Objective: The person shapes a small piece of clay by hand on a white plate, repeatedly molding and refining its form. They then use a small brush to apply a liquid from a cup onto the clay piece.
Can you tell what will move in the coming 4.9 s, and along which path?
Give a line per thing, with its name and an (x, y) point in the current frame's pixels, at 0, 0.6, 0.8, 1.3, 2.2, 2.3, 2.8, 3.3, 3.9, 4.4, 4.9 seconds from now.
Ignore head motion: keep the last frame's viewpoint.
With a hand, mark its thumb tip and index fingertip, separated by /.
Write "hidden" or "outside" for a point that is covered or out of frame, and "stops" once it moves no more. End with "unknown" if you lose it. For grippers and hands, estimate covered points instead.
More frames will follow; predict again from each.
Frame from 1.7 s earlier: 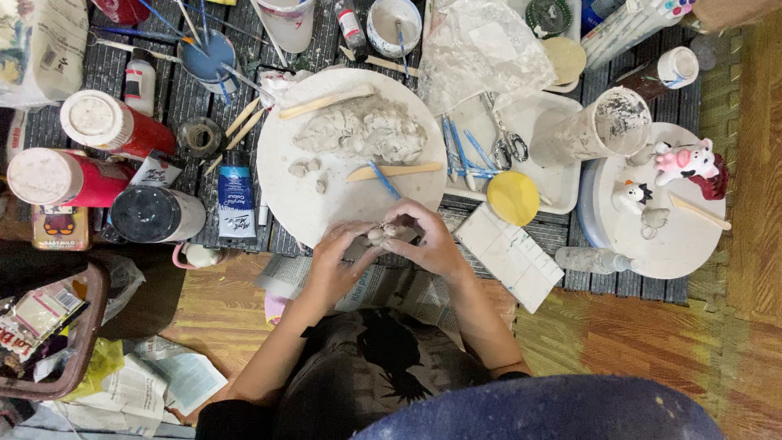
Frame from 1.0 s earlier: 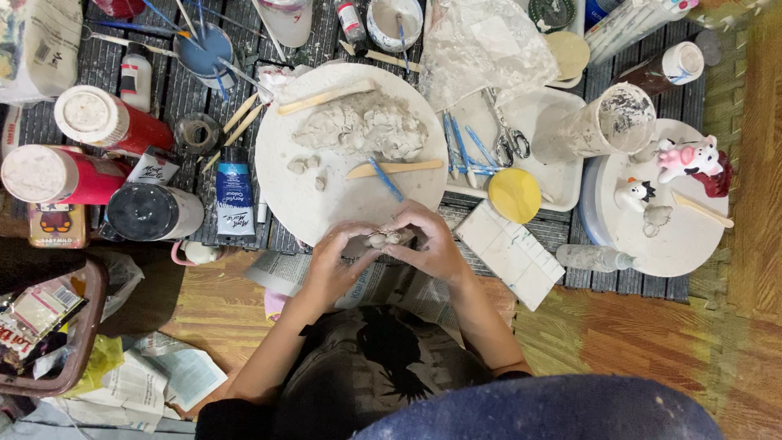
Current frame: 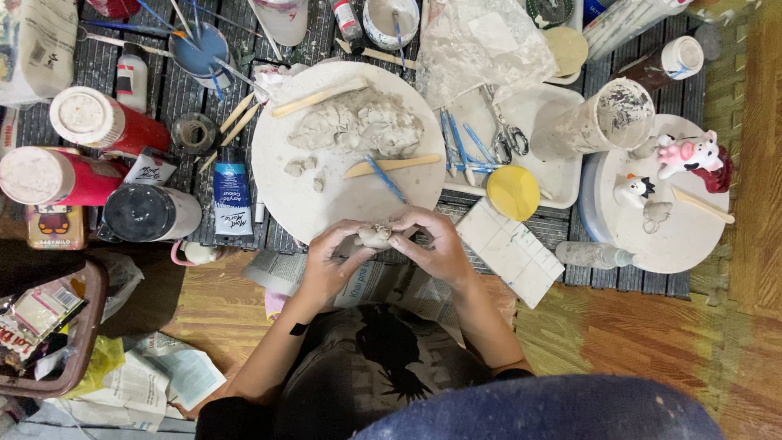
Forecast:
left hand: (375, 252)/(367, 228) (353, 241)/(372, 225) (355, 240)/(373, 227) (360, 245)/(378, 232) (370, 248)/(372, 220) (373, 249)/(372, 219) (375, 250)/(367, 215) (373, 250)/(346, 195) (368, 246)/(362, 209) (357, 243)/(342, 231) (353, 252)/(348, 244)
right hand: (393, 240)/(395, 228) (388, 241)/(377, 224) (386, 243)/(378, 230) (387, 249)/(382, 236) (390, 247)/(388, 227) (388, 243)/(387, 227) (390, 237)/(388, 222) (385, 223)/(381, 218) (379, 217)/(375, 205) (402, 220)/(398, 208) (380, 240)/(371, 213)

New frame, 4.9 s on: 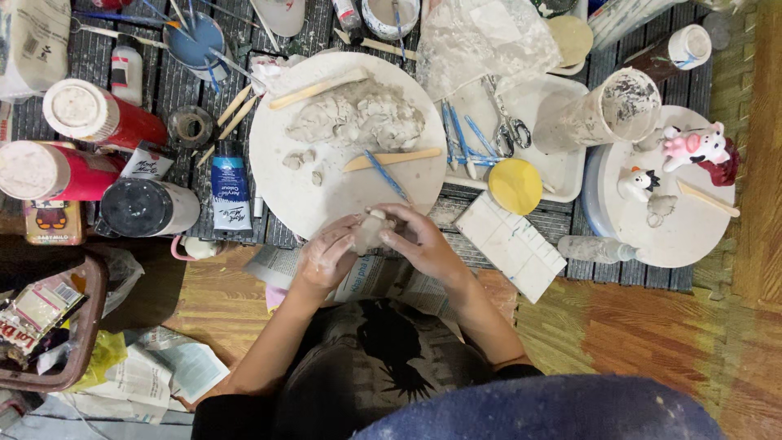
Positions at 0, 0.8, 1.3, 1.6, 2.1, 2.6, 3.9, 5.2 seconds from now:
small gray clay figure: (371, 230) (410, 203) (410, 204) (414, 208) (415, 212) (420, 219) (413, 226) (402, 213)
left hand: (356, 247)/(350, 239) (386, 211)/(383, 200) (356, 150)/(338, 104) (344, 134)/(340, 101) (403, 226)/(402, 199) (406, 235)/(403, 212) (399, 240)/(398, 222) (387, 230)/(384, 206)
right hand: (383, 235)/(374, 208) (420, 213)/(420, 187) (424, 213)/(420, 188) (427, 219)/(423, 194) (425, 228)/(427, 199) (419, 229)/(424, 205) (419, 246)/(420, 211) (412, 223)/(411, 201)

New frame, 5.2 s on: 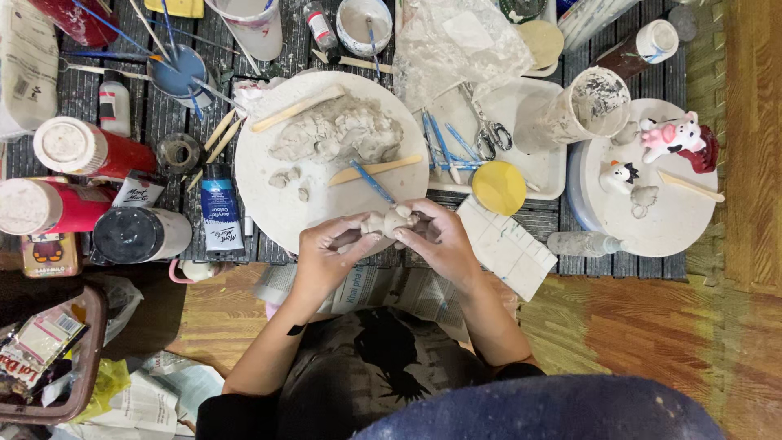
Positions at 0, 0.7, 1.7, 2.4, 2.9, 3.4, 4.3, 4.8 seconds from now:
small gray clay figure: (387, 222) (395, 227) (377, 211) (380, 214) (382, 221) (369, 216) (376, 209) (383, 214)
thin blue paintbrush: (373, 48) (373, 48) (373, 48) (373, 48) (373, 48) (373, 48) outside outside
left hand: (374, 240)/(370, 218) (374, 249)/(361, 203) (360, 230)/(358, 201) (372, 235)/(357, 205) (365, 236)/(365, 210) (360, 235)/(373, 221) (372, 228)/(374, 193) (373, 235)/(379, 198)
right hand: (398, 232)/(396, 210) (404, 241)/(405, 216) (425, 217)/(431, 199) (393, 213)/(390, 198) (395, 226)/(392, 208) (374, 179)/(366, 153) outside outside

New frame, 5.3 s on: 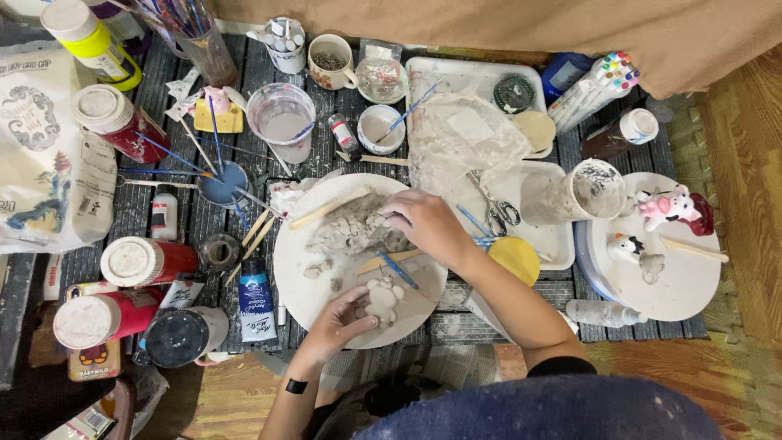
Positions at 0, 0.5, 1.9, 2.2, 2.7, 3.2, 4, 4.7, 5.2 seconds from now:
small gray clay figure: (382, 299) (354, 284) (263, 283) (272, 288) (285, 295) (274, 294) (260, 278) stops
small blue-and-white cup: (381, 128) (381, 128) (414, 255) (401, 309) (350, 345) (350, 327) (336, 326) stops
thin blue paintbrush: (408, 111) (408, 111) (450, 163) (434, 235) (362, 278) (353, 256) (344, 269) (399, 289) (405, 286)
large white turntable plate: (360, 260) (356, 254) (338, 250) stops
left hand: (376, 321)/(380, 283) (346, 307)/(344, 271) (285, 284)/(262, 260) (286, 273)/(283, 253) (299, 287)/(283, 249) (294, 295)/(280, 244) (354, 346)/(325, 268) (299, 232)/(295, 221) (341, 299)/(354, 282)
right hand: (386, 221)/(384, 211) (408, 201)/(399, 196) (425, 281)/(403, 198) (404, 322)/(391, 253) (354, 354)/(346, 287) (368, 339)/(342, 275) (342, 262)/(339, 262) (408, 287)/(401, 282) (404, 287)/(397, 282)

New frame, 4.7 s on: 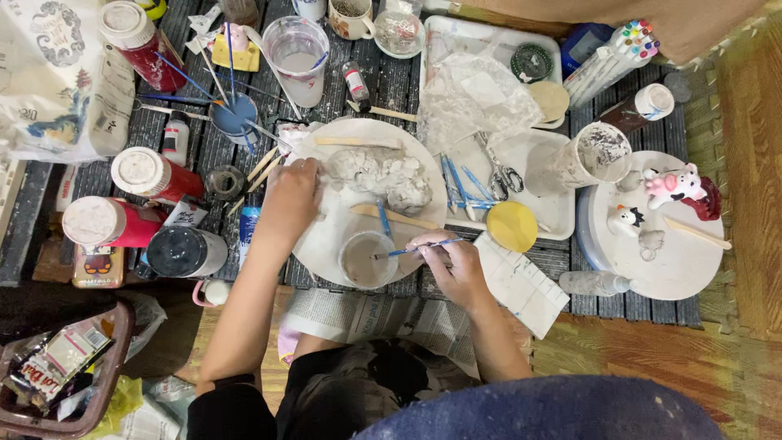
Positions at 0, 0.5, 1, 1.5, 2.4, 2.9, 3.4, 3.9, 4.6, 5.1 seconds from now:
thin blue paintbrush: (415, 248) (422, 245) (401, 257) (427, 242) (436, 245) (462, 240) (451, 246) (442, 135) (321, 60) (321, 60)
left hand: (321, 184)/(319, 172) (357, 252)/(372, 236) (338, 193)/(325, 180) (337, 190)/(333, 176) (360, 270)/(364, 237) (383, 289)/(357, 219) (386, 287)/(362, 220) (354, 258)/(344, 231) (352, 246)/(348, 234) (367, 269)/(368, 247)
right hand: (424, 247)/(418, 242) (421, 247)/(414, 242) (402, 259)/(396, 254) (440, 237)/(448, 235) (449, 243)/(457, 238) (476, 240)/(482, 236) (466, 249)/(473, 245) (462, 132)/(475, 132) (439, 233)/(439, 219) (389, 239)/(393, 217)

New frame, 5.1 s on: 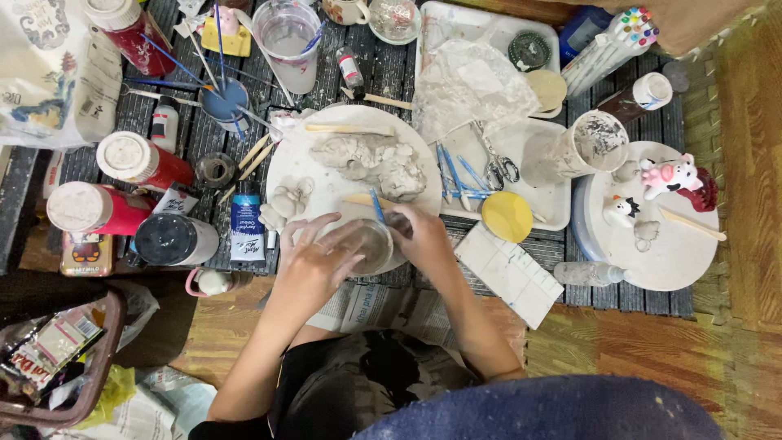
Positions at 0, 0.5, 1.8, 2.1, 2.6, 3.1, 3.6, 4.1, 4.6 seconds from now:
small blue-and-white cup: (365, 247) (363, 248) (382, 250) (373, 245) stops
blue plastic sculpting tool: (378, 208) (441, 216) (415, 241) (398, 239) (398, 232) (390, 239) (397, 237) (386, 237) (389, 237)
left hand: (362, 262)/(363, 240) (380, 281)/(340, 210) (391, 280)/(369, 220) (390, 273)/(354, 211) stops
right hand: (385, 230)/(388, 207) (437, 219)/(435, 214) (408, 258)/(413, 245) (395, 253)/(402, 244) (396, 247)/(405, 237) (386, 249)/(392, 243) (385, 244)/(391, 244) (381, 243)/(387, 241) (378, 243)/(382, 242)

